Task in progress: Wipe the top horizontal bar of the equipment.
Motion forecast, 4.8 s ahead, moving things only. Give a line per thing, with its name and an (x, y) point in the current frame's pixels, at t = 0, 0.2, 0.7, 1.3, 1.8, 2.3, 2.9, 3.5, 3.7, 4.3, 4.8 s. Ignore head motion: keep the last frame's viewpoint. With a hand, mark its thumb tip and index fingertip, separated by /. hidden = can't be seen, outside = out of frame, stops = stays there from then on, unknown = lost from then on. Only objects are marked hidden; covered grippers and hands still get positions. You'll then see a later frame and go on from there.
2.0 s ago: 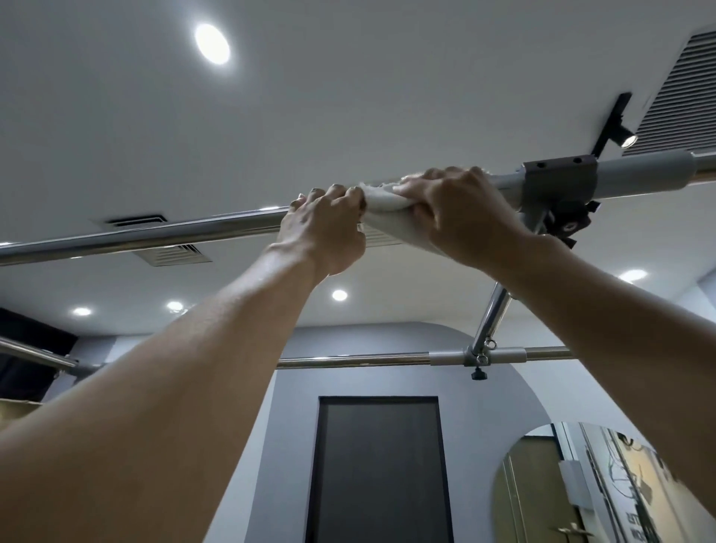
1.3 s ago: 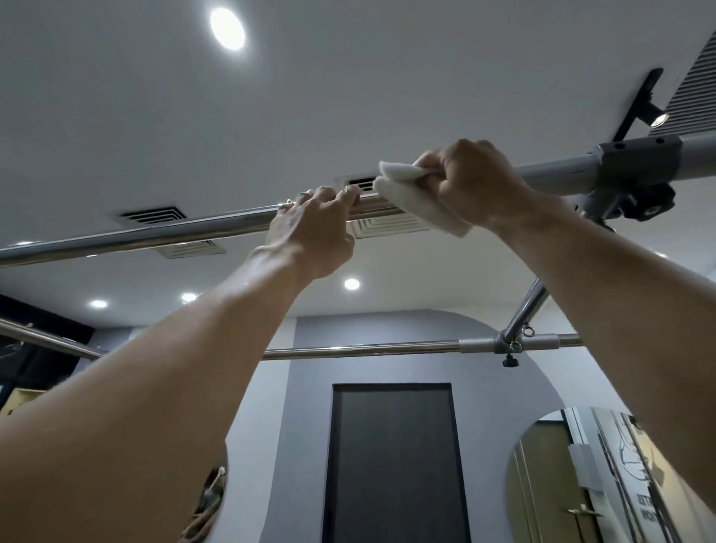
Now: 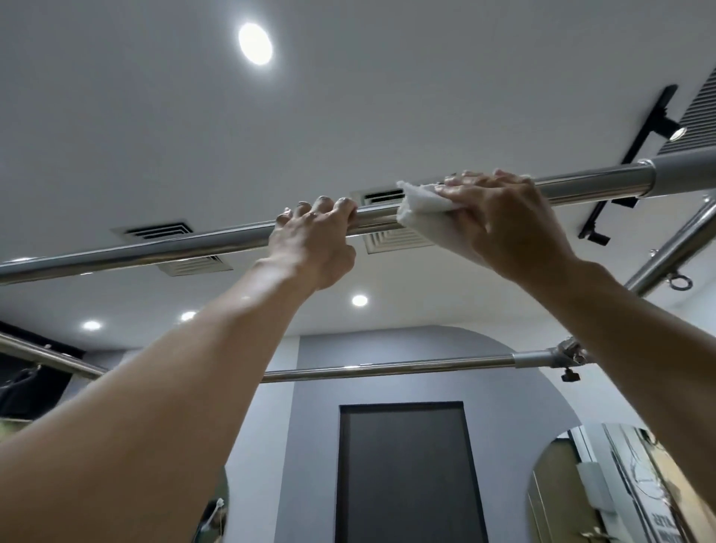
white cleaning cloth: (434, 216) (405, 205) (392, 204) (328, 225) (277, 232) (253, 236) (243, 239) (182, 239) (154, 250) (153, 247) (110, 263)
left hand: (343, 240)/(351, 203) (344, 240)/(354, 198) (333, 243)/(331, 209) (286, 245)/(288, 220) (236, 251)/(244, 227) (226, 254)/(231, 225) (171, 268)/(177, 229) (113, 264)/(129, 240) (106, 263)/(126, 237) (88, 236)/(91, 237) (68, 251)/(94, 253)
right hand: (453, 205)/(439, 189) (426, 184)/(422, 186) (412, 184)/(404, 185) (343, 210)/(335, 206) (294, 227)/(284, 209) (274, 239)/(262, 219) (254, 233)/(253, 216) (180, 231)/(199, 225) (152, 243)/(166, 232) (154, 239)/(169, 229) (107, 256)/(122, 244)

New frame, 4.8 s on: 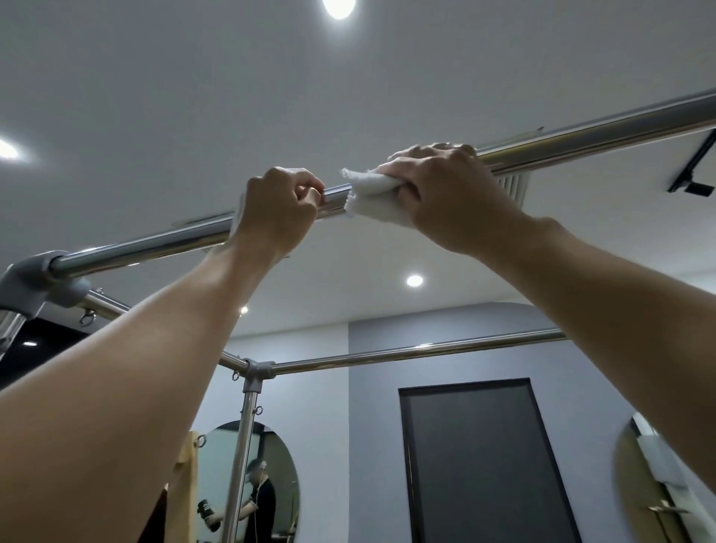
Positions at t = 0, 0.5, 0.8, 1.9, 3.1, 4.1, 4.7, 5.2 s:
white cleaning cloth: (378, 196) (320, 208) (313, 192) (224, 218) (121, 249) (60, 261) (40, 261) (24, 265)
left hand: (311, 191)/(329, 194) (265, 210)/(285, 204) (246, 220)/(259, 210) (192, 240)/(183, 223) (67, 269)/(80, 248) (19, 287)/(24, 265) (22, 295)/(14, 277) (27, 289)/(4, 301)
right hand: (396, 181)/(377, 176) (332, 195)/(325, 185) (319, 172)/(330, 177) (231, 198)/(241, 203) (115, 244)/(138, 233) (64, 252)/(83, 243) (34, 257)/(62, 258) (22, 257)/(25, 253)

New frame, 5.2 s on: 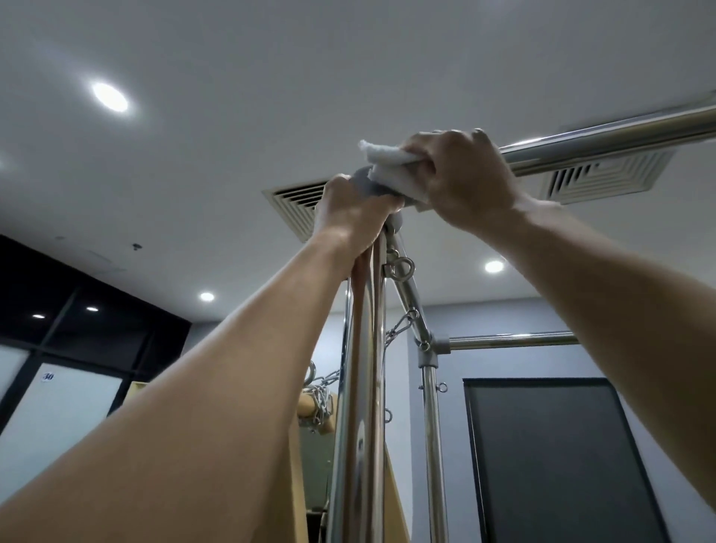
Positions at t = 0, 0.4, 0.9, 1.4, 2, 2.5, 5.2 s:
white cleaning cloth: (396, 170) (361, 176) (336, 185) (327, 207) (334, 206) (348, 220) (388, 282)
left hand: (401, 202)/(391, 213) (397, 211)/(391, 218) (390, 219)/(380, 211) (366, 219)/(381, 229) (358, 248)/(372, 222) (368, 261)/(386, 242) (392, 324)/(399, 297)
right hand: (411, 155)/(394, 155) (382, 162)/(369, 167) (343, 176)/(337, 179) (333, 197)/(332, 194) (333, 196)/(338, 192) (345, 203)/(347, 205) (384, 279)/(389, 281)

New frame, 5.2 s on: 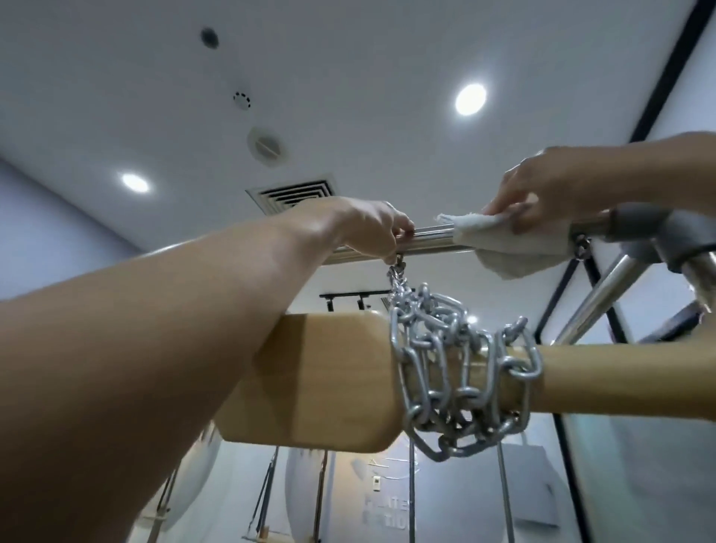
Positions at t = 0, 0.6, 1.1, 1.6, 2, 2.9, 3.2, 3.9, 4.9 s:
white cleaning cloth: (509, 241) (486, 242) (407, 247) (358, 243) (329, 253) (279, 271) (302, 268) (366, 250) (497, 231)
left hand: (388, 255)/(405, 230) (350, 265)/(367, 237) (311, 269)/(329, 245) (266, 257)/(296, 246) (257, 261)/(280, 253) unknown
right hand: (510, 235)/(481, 231) (482, 240)/(469, 224) (400, 239)/(397, 233) (361, 225)/(355, 230) (326, 251)/(319, 240) (263, 245)/(265, 247) (278, 248)/(288, 252) (371, 240)/(371, 241) (496, 229)/(518, 221)

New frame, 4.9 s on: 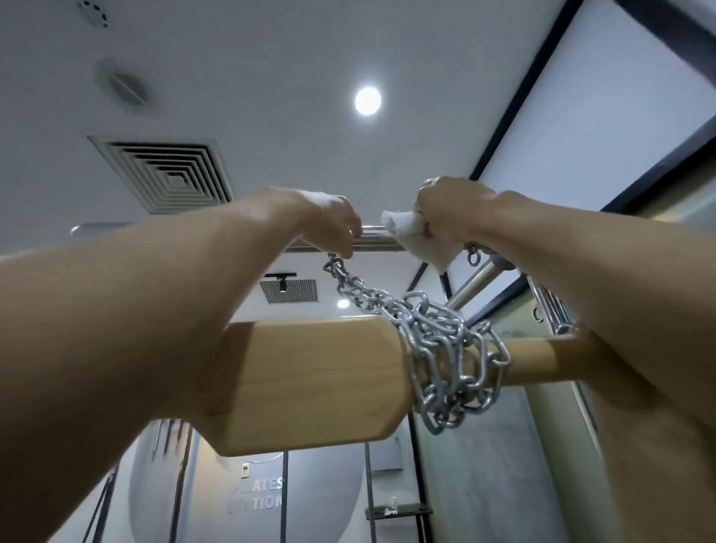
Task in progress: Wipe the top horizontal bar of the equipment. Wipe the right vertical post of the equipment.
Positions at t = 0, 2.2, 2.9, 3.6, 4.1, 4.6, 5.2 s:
white cleaning cloth: (418, 237) (578, 299) (589, 352) (560, 291) (562, 299) (568, 301) (591, 353)
left hand: (352, 249)/(365, 230) (510, 251)/(481, 251) (602, 371)/(622, 390) (656, 485)/(598, 447) (657, 501)/(620, 512) (664, 510)/(659, 529) (675, 520)/(661, 533)
right hand: (419, 236)/(434, 231) (592, 306)/(573, 294) (605, 353)/(582, 327) (574, 298)/(557, 276) (578, 295)/(551, 301) (574, 300)/(569, 277) (593, 347)/(588, 332)

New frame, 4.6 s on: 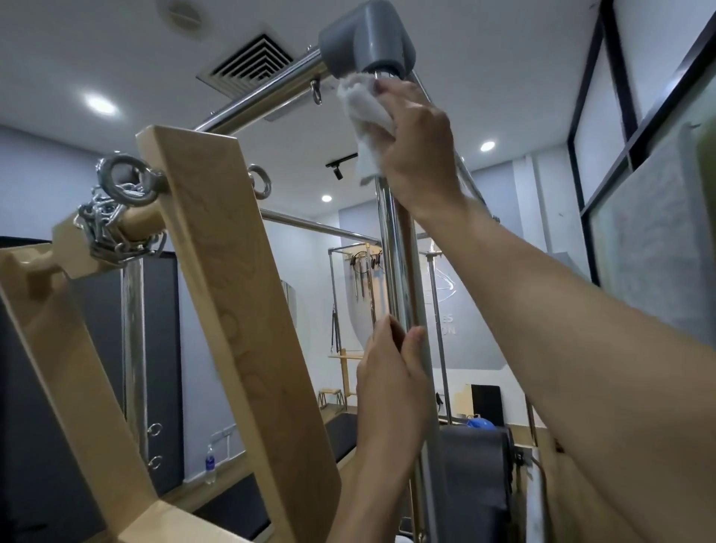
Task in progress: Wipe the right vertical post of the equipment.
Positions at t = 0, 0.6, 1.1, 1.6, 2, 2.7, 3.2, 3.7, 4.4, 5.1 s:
white cleaning cloth: (367, 118) (398, 174) (393, 223) (365, 209) (388, 288) (375, 330) (386, 360) (399, 349) (417, 445) (421, 439)
left hand: (420, 323)/(420, 337) (422, 330)/(419, 340) (428, 374)/(429, 382) (429, 389)/(422, 416) (437, 429)/(427, 452) (447, 517)/(431, 482) (443, 522)/(430, 486) (449, 517)/(422, 475) (439, 527)/(428, 486) outside/(431, 529)
right hand: (362, 115)/(370, 81) (378, 169)/(410, 147) (384, 225)/(400, 197) (382, 237)/(370, 230) (400, 313)/(385, 283) (390, 377)/(372, 338) (386, 405)/(385, 354) (402, 382)/(406, 332) (424, 475)/(416, 433) (418, 458)/(420, 435)

